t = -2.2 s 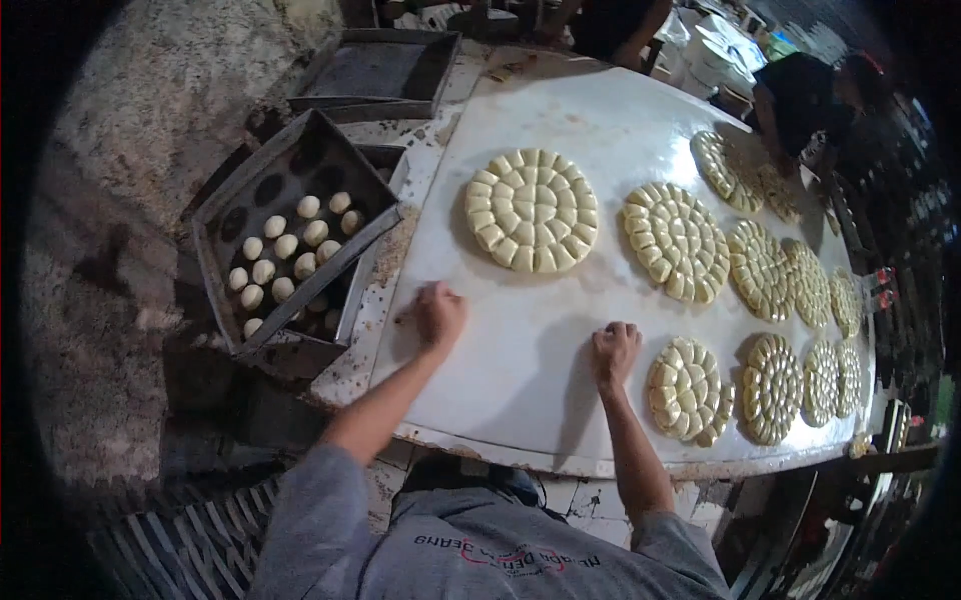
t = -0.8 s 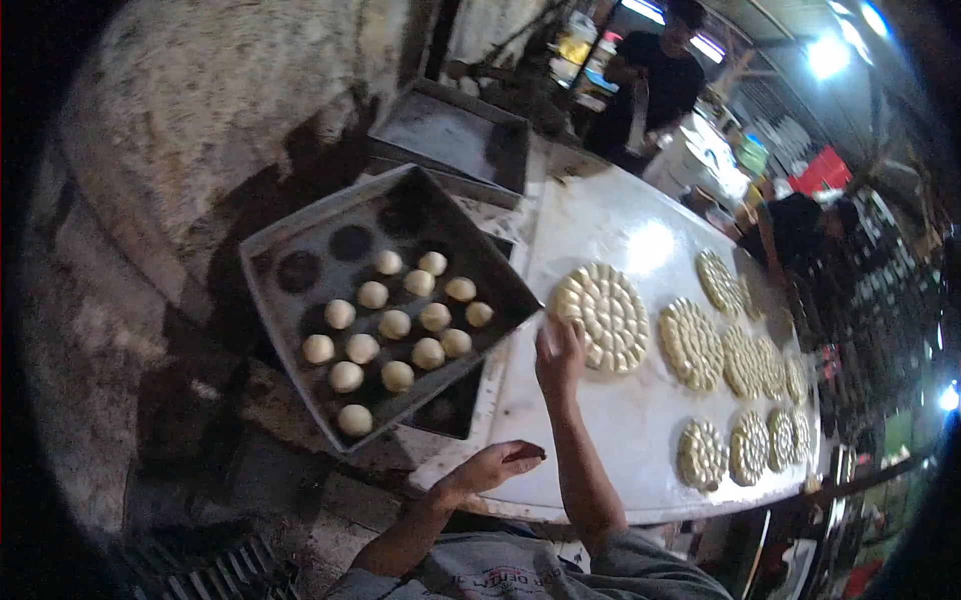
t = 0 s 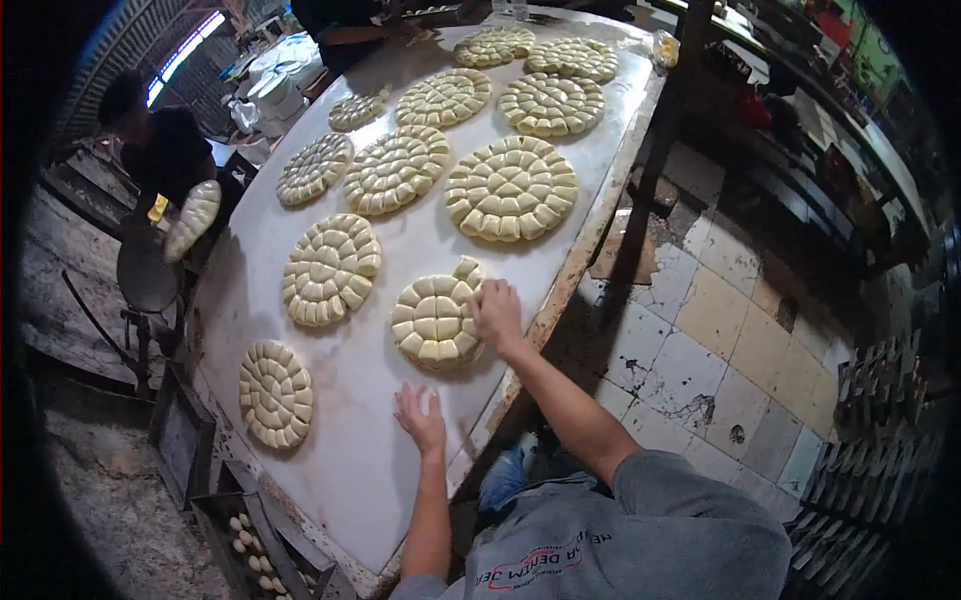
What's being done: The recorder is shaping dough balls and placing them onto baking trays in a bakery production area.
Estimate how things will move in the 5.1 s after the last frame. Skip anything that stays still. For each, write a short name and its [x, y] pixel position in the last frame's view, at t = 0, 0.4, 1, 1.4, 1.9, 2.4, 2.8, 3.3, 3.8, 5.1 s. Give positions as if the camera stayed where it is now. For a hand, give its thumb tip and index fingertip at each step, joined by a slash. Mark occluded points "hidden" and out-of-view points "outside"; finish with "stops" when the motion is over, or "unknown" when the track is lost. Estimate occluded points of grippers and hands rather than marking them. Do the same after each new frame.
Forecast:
dough ball: hidden [491, 407] [382, 493] [435, 503] [412, 497] [323, 532] [257, 560] stops
dough ball: [480, 304] [504, 400] [426, 391] [469, 412] [445, 361] [437, 401] [201, 483] [235, 508] stops
left hand: [436, 396]/[424, 389] [491, 403]/[490, 392] [358, 480]/[342, 480] [408, 501]/[400, 500] [381, 498]/[377, 501] [291, 567]/[282, 552] [232, 572]/[227, 565] outside [520, 542]/[512, 506] [368, 494]/[347, 491]
right hand: [479, 297]/[491, 291] [493, 406]/[500, 385] [402, 404]/[392, 389] [439, 428]/[427, 422] [414, 385]/[408, 380] [414, 430]/[411, 414] [194, 529]/[178, 509] [345, 504]/[341, 496] [520, 341]/[521, 332] [431, 426]/[420, 404]

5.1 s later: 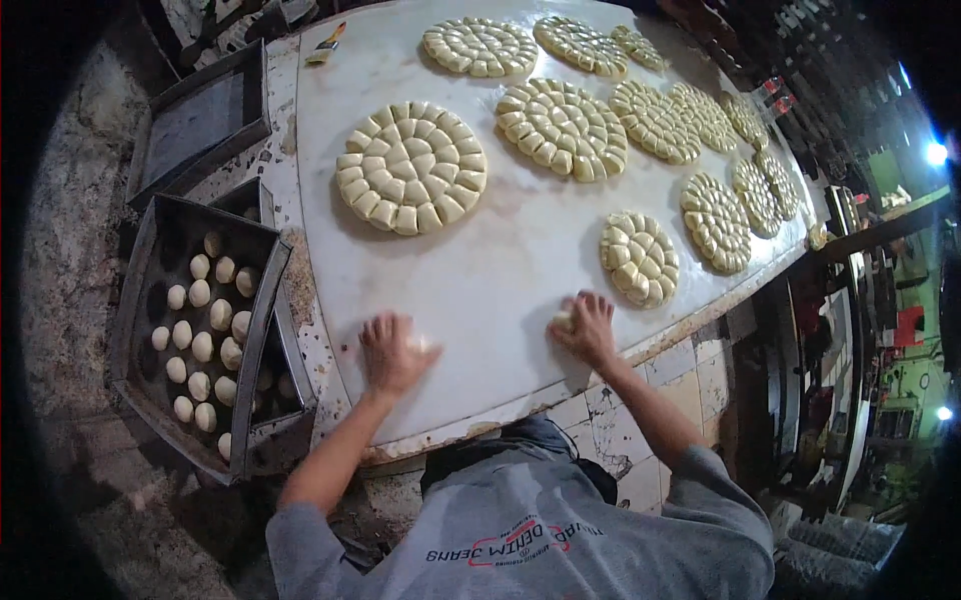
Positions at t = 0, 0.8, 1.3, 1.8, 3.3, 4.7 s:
dough ball: [411, 346] [455, 327] [402, 374] [166, 407] hidden [163, 398]
dough ball: [566, 321] [528, 288] [568, 292] [182, 344] hidden [158, 365]
dough ball: hidden hidden hidden hidden [552, 216] [468, 361]
dough ball: hidden hidden hidden hidden [626, 272] [526, 332]
left hand: [428, 344]/[407, 325] [471, 312]/[465, 312] [413, 401]/[416, 384] [172, 400]/[156, 384] [565, 207]/[542, 204] [477, 352]/[469, 353]
right hand: [555, 326]/[568, 302] [515, 291]/[515, 281] [556, 293]/[562, 278] [159, 387]/[146, 346] [623, 279]/[617, 272] [513, 333]/[514, 325]

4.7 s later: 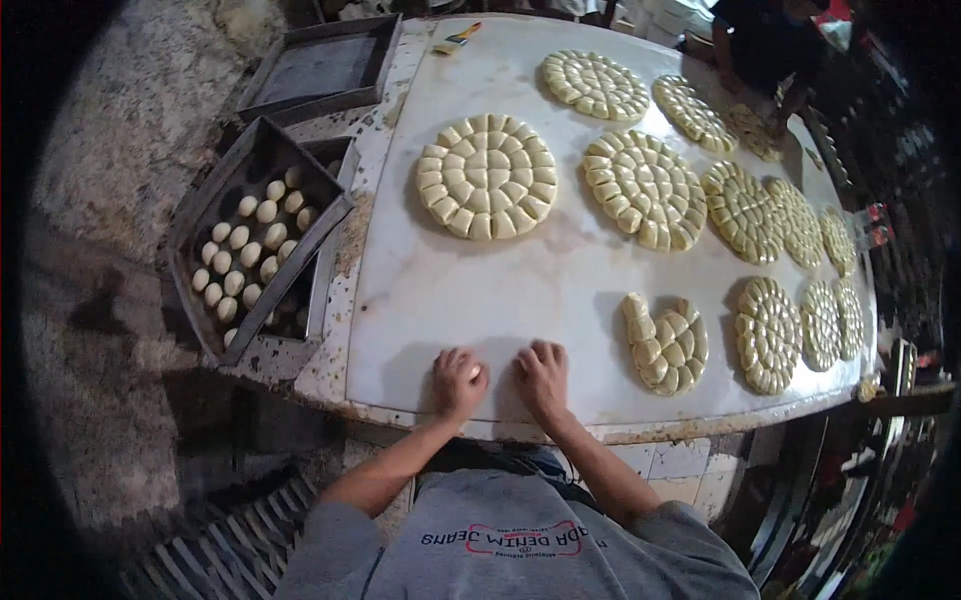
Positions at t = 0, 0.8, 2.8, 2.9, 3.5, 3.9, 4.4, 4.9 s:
dough ball: [470, 371] [402, 351] hidden hidden hidden hidden hidden [200, 216]
dough ball: [533, 369] [599, 308] hidden hidden hidden hidden hidden [251, 182]
dough ball: hidden hidden [515, 355] [502, 356] [446, 291] [400, 319] [383, 358] [334, 322]
dough ball: hidden hidden [526, 363] [512, 362] [582, 317] [580, 366] [566, 360] [554, 362]
left hand: [482, 367]/[474, 365] [384, 364]/[400, 341] [531, 364]/[529, 347] [515, 363]/[514, 348] [471, 301]/[460, 295] [415, 316]/[406, 298] [394, 345]/[385, 338] [328, 330]/[337, 304]
right hand: [521, 364]/[525, 357] [579, 302]/[584, 296] [554, 365]/[561, 348] [530, 369]/[536, 350] [559, 317]/[567, 315] [556, 361]/[569, 357] [555, 355]/[559, 344] [543, 364]/[553, 346]

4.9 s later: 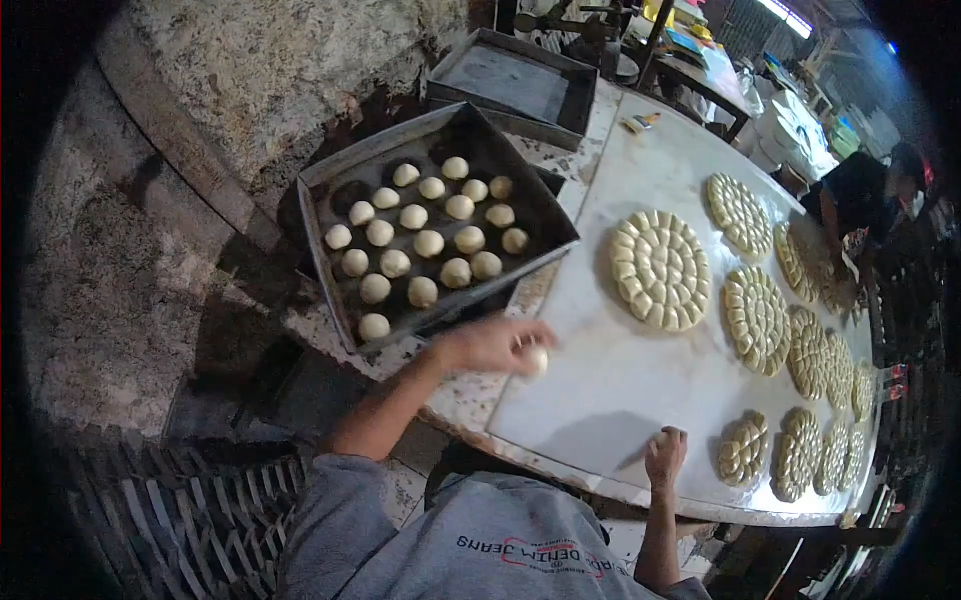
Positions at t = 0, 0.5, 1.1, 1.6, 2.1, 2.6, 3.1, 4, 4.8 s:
dough ball: [533, 358] [431, 162] hidden hidden hidden hidden hidden [433, 158] [433, 158]
dough ball: [661, 441] [561, 166] hidden hidden hidden hidden hidden [492, 156] [492, 156]
dough ball: hidden hidden hidden [746, 432] [670, 345] [574, 433] [608, 416] [585, 375] [352, 166]
dough ball: hidden hidden hidden hidden hidden [691, 425] [654, 421] [683, 400] [664, 26]
left hand: [526, 365]/[541, 342] [423, 147]/[408, 120] [614, 423]/[615, 419] [741, 440]/[747, 424] [673, 351]/[670, 340] [585, 437]/[584, 428] [615, 416]/[611, 414] [588, 372]/[584, 367] [338, 198]/[343, 186]
right hand: [652, 441]/[663, 428] [538, 178]/[569, 127] [663, 463]/[667, 456] [749, 551]/[751, 547] [730, 494]/[733, 486] [681, 433]/[688, 427] [646, 413]/[653, 410] [670, 394]/[678, 390] [622, 39]/[644, 28]

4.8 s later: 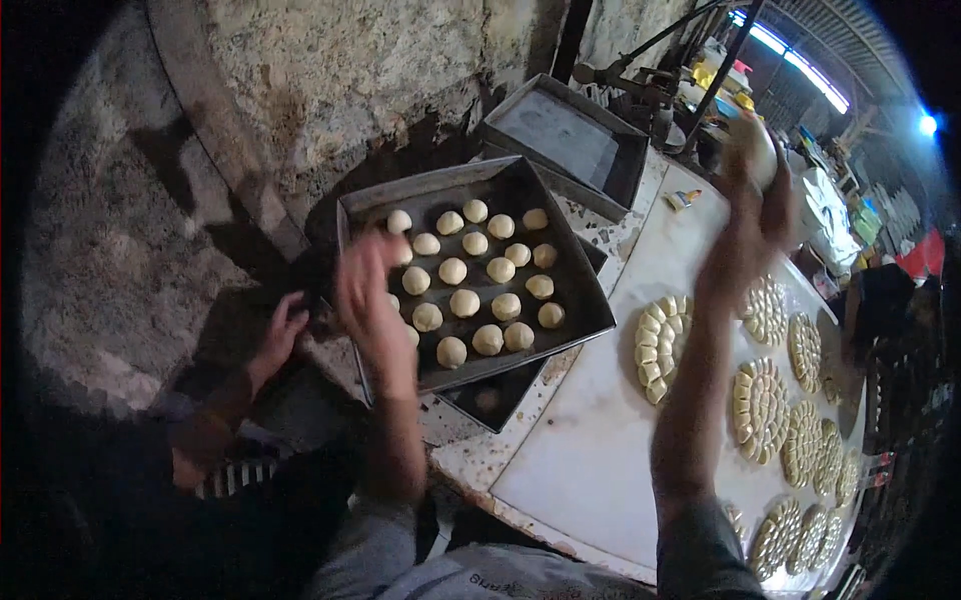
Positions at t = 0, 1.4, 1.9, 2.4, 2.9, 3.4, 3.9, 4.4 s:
small segmented dough round: [731, 528] [704, 521] [693, 514] [717, 534] stops
dough ball: hidden [705, 494] [622, 426] [599, 458] [610, 451] [596, 488] [592, 467] hidden
dough ball: hidden [714, 516] [774, 502] [649, 533] [650, 513] [635, 523] [634, 527] [655, 533]
small dough piece: hidden [702, 513] [684, 488] stops
left hand: [380, 257]/[384, 241] [708, 505]/[704, 495] [635, 424]/[621, 417] [610, 461]/[608, 452] [621, 468]/[617, 465] [604, 480]/[601, 479] [601, 468]/[599, 466] [612, 431]/[624, 420]
right hand: [713, 160]/[731, 146] [711, 521]/[717, 513] [773, 504]/[778, 501] [641, 532]/[654, 518] [638, 517]/[647, 511] [627, 520]/[638, 512] [630, 515]/[636, 514] [628, 530]/[649, 537]

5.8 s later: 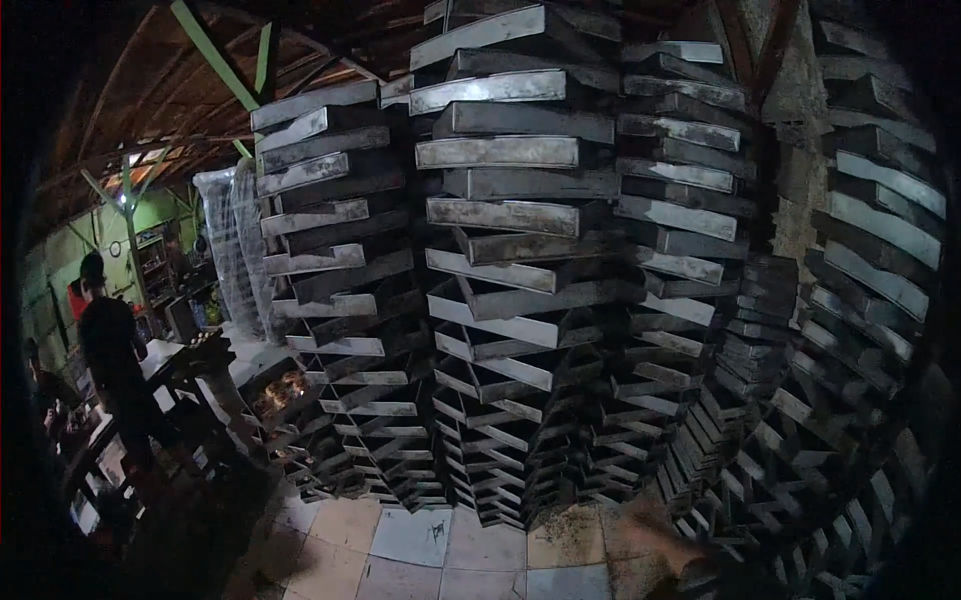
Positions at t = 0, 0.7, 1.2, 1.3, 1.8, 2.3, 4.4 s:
left hand: [397, 509]/[398, 504] [437, 128]/[433, 125] [476, 97]/[476, 101] [476, 100]/[476, 103] stops
right hand: [631, 455]/[635, 452] [584, 74]/[584, 68] outside outside outside outside unknown

